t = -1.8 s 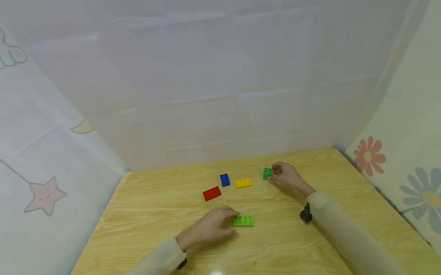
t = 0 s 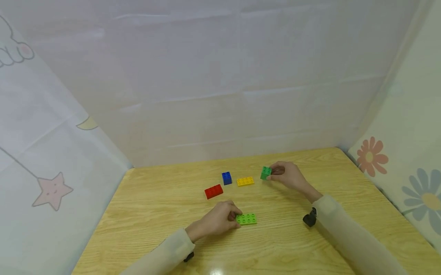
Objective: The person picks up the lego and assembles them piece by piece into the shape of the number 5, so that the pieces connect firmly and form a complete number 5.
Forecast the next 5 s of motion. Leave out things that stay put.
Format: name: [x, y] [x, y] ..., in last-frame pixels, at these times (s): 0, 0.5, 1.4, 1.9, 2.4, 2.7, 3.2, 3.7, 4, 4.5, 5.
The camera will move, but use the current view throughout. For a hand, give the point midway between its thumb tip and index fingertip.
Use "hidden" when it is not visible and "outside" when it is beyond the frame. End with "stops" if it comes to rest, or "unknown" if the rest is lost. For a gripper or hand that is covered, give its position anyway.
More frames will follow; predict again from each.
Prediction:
green square lego brick: [266, 173] [262, 180] [256, 196] [253, 207] [252, 212] stops
right hand: [263, 173] [259, 180] [254, 198] [249, 208] [249, 214] stops

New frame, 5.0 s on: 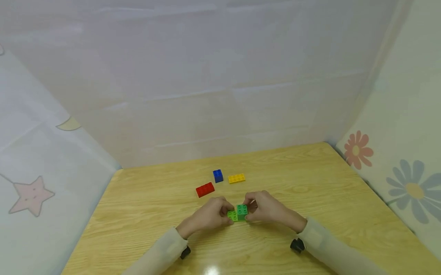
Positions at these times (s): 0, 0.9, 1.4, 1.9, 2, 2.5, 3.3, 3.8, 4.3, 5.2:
red flat lego brick: [205, 189] [205, 189] [205, 189] [205, 189] [205, 189] [205, 189] [210, 185] [218, 189] [226, 194] [236, 206]
left hand: [228, 216] [199, 190] [196, 187] [198, 189] [198, 190] [199, 191] [204, 187] [211, 191] [220, 195] [230, 207]

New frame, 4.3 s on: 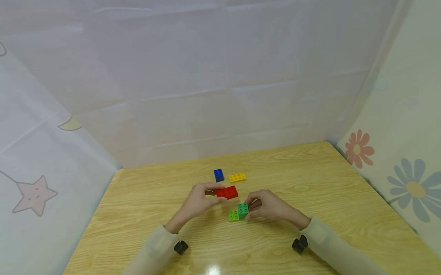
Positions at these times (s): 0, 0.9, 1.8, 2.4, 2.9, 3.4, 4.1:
red flat lego brick: [227, 193] [237, 205] stops
left hand: [221, 194] [231, 206] [232, 209] [232, 208] [234, 208] [234, 210] [234, 205]

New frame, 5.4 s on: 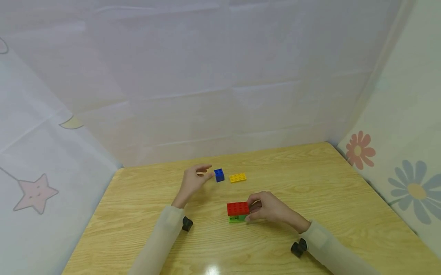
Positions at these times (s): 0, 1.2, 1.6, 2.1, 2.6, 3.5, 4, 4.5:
blue square lego brick: [219, 175] [219, 175] [219, 175] [220, 176] [220, 175] [220, 173] [225, 180] [226, 188]
left hand: [207, 170] [209, 169] [212, 172] [214, 174] [214, 173] [214, 173] [219, 180] [220, 187]

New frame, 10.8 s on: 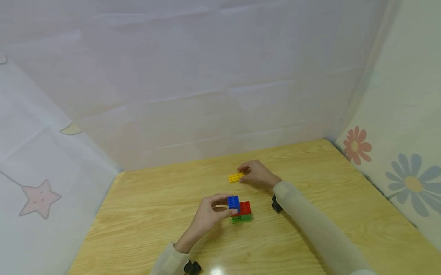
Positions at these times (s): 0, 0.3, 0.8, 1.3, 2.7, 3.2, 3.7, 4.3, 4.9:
yellow flat lego brick: [236, 177] [236, 178] [237, 177] [240, 172] [241, 193] [240, 197] [240, 199] stops
right hand: [233, 176] [231, 177] [232, 177] [234, 173] [236, 196] [236, 200] stops

